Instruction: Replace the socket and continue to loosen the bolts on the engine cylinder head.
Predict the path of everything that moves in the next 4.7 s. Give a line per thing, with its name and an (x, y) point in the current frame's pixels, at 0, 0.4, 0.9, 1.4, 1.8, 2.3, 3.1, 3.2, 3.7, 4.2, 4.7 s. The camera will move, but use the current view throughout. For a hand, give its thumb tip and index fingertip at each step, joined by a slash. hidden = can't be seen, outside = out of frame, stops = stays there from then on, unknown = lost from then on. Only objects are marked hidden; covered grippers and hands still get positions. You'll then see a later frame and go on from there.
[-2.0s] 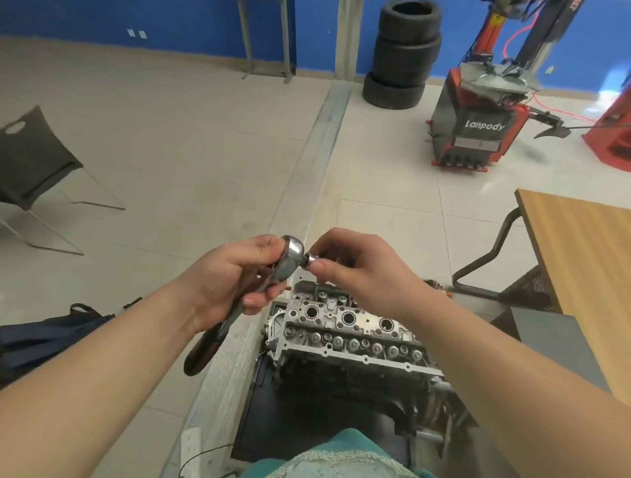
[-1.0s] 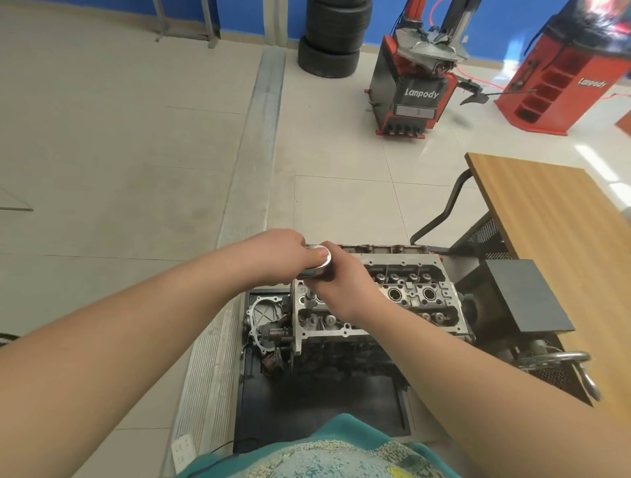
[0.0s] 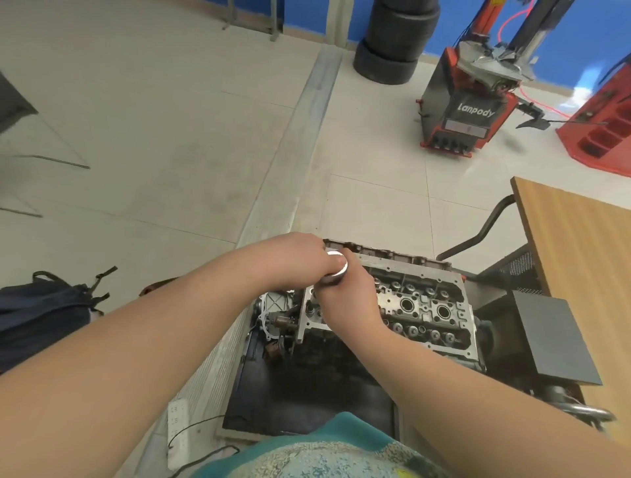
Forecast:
chrome ratchet wrench with red and black grip: (331, 270) (319, 278) (282, 317) (285, 323) (273, 324) (275, 326) (300, 339) (305, 341) (320, 343) (367, 336) (390, 231)
left hand: (340, 255)/(314, 274) (329, 255)/(314, 277) (337, 254)/(350, 260) (341, 266)/(350, 265) (338, 271)/(353, 267) (340, 272)/(352, 268) (349, 276)/(353, 270) (350, 277)/(356, 270) (341, 270)/(349, 262) (346, 260)/(350, 259) (338, 235)/(340, 250)
right hand: (324, 278)/(321, 270) (317, 278)/(310, 272) (257, 411)/(234, 380) (231, 352)/(226, 357) (233, 364)/(205, 347) (226, 377)/(217, 366) (261, 399)/(252, 388) (266, 402)/(259, 404) (299, 408)/(312, 415) (372, 405)/(395, 413) (400, 249)/(390, 226)

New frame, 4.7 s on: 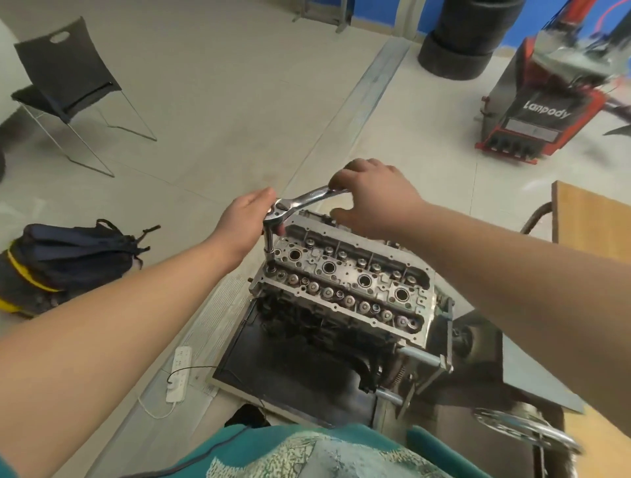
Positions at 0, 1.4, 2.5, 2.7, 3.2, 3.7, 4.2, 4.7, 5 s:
chrome ratchet wrench with red and black grip: (327, 192) (260, 243) (511, 319) (512, 315) (531, 342) (533, 345) (513, 348) stops
chrome extension bar with socket: (270, 241) (255, 231) (266, 231) (267, 238) (265, 238) (266, 234) (260, 222) stops
left hand: (272, 187)/(283, 207) (271, 237)/(268, 223) (271, 218)/(263, 219) (273, 224)/(262, 224) (265, 224)/(264, 222) (270, 223)/(270, 219) (270, 226)/(270, 221) (260, 234)/(276, 227) (261, 238)/(266, 233)
right hand: (330, 209)/(330, 188) (255, 194)/(252, 203) (526, 327)/(498, 285) (527, 333)/(506, 291) (533, 335)/(531, 293) (488, 312)/(515, 285) (265, 203)/(276, 197) (251, 204)/(266, 211) (254, 206)/(264, 214)

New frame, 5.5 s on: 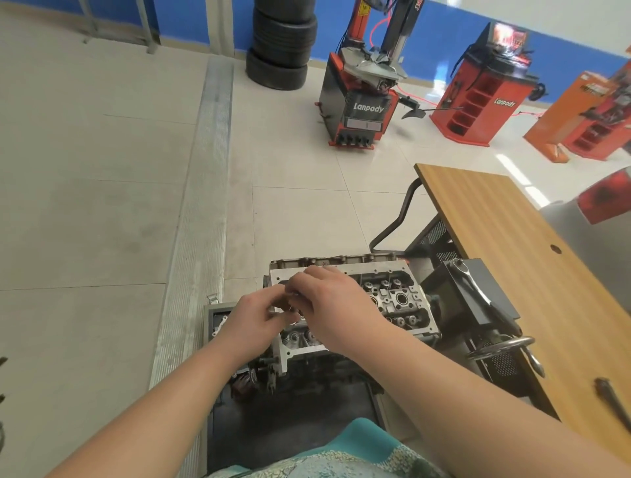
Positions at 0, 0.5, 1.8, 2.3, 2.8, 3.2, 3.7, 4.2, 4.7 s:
right hand: (294, 292)/(291, 291) (292, 293)/(303, 289) (290, 308)/(279, 291) (296, 294)/(308, 289) (303, 307)/(286, 294) (300, 309)/(282, 299) (283, 293)/(299, 285) (301, 310)/(283, 303) (283, 293)/(300, 287)

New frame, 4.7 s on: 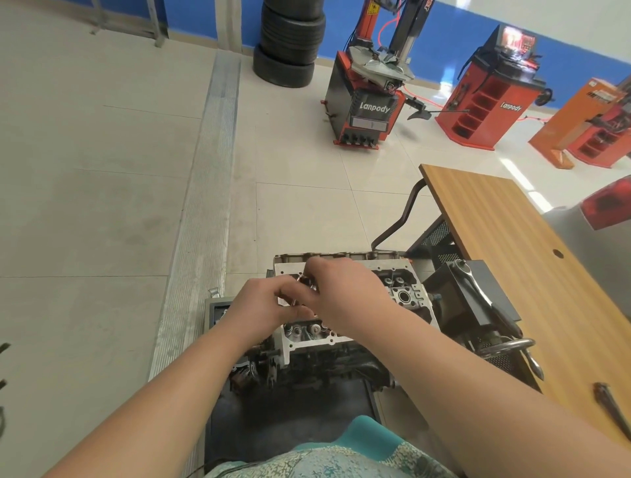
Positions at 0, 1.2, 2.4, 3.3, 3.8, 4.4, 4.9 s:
chrome ratchet wrench with red and black grip: (488, 302) (488, 302) (488, 302) (488, 302) (493, 294) (474, 300) (442, 293)
chrome extension bar with socket: (303, 286) (300, 295) (355, 287) (342, 303) (327, 299) (324, 299) (331, 300)
left hand: (307, 308)/(309, 299) (304, 305)/(308, 293) (295, 326)/(287, 313) (340, 310)/(350, 303) (335, 307)/(344, 301) (332, 308)/(342, 299) (338, 308)/(348, 304)
right hand: (289, 284)/(305, 280) (306, 295)/(291, 293) (370, 273)/(364, 265) (357, 296)/(342, 283) (451, 268)/(453, 254) (472, 295)/(472, 293) (414, 248)/(406, 268)

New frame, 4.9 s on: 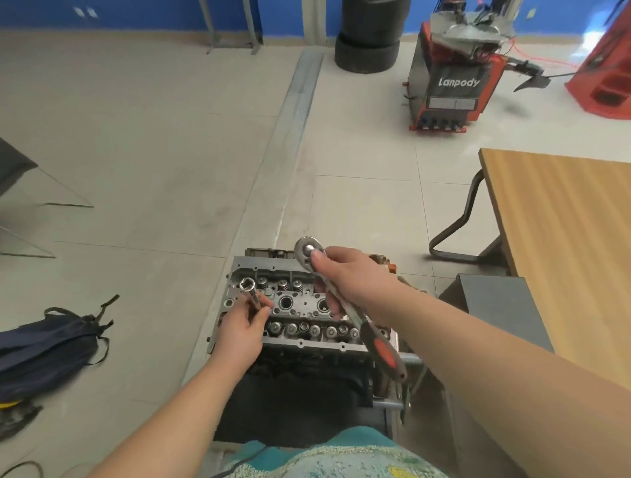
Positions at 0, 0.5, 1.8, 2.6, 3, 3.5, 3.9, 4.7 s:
chrome ratchet wrench with red and black grip: (350, 309) (286, 295) (290, 340) (290, 337) (297, 336) (311, 293) (237, 221) (290, 313)
chrome extension bar with socket: (254, 299) (263, 297) hidden hidden hidden hidden hidden (233, 294)
left hand: (265, 308)/(270, 305) (271, 303)/(270, 303) (265, 253)/(269, 279) (262, 271)/(272, 290) (264, 268)/(270, 288) (254, 257)/(269, 274) (248, 276)/(261, 260) (257, 293)/(254, 269)
right hand: (309, 253)/(312, 275) (245, 257)/(261, 293) (284, 320)/(295, 316) (378, 381)/(349, 368) (398, 367)/(368, 357) (401, 265)/(380, 278) (240, 180)/(237, 172) (225, 270)/(243, 293)

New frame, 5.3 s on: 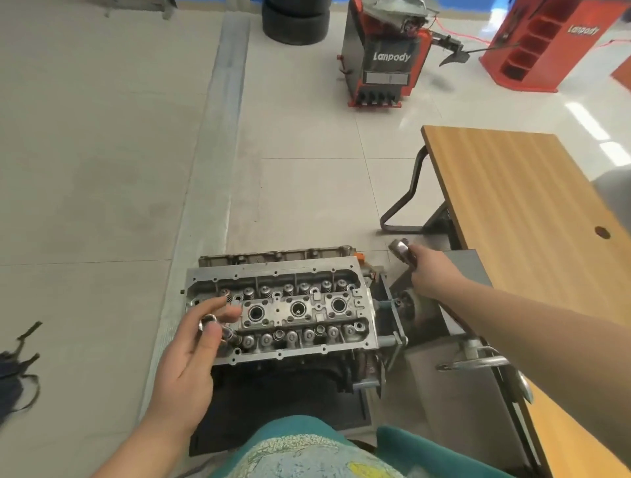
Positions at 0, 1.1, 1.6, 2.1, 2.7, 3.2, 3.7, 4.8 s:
chrome ratchet wrench with red and black grip: (434, 286) (465, 296) stops
chrome extension bar with socket: (222, 331) (221, 328) (195, 329) (205, 324) (217, 318) (213, 321) (206, 314) (209, 321)
left hand: (215, 322)/(229, 301) (224, 335)/(238, 314) (215, 322)/(213, 339) (234, 336)/(228, 317) (231, 327)/(231, 329) (239, 333)/(235, 324) (223, 325)/(224, 324) (227, 327)/(224, 328)
right hand: (416, 276)/(404, 251) (239, 299)/(253, 280) (192, 330)/(182, 325) (181, 307)/(216, 303) (190, 330)/(190, 316) (213, 308)/(221, 305) (188, 328)/(188, 307) (178, 341)/(184, 320)

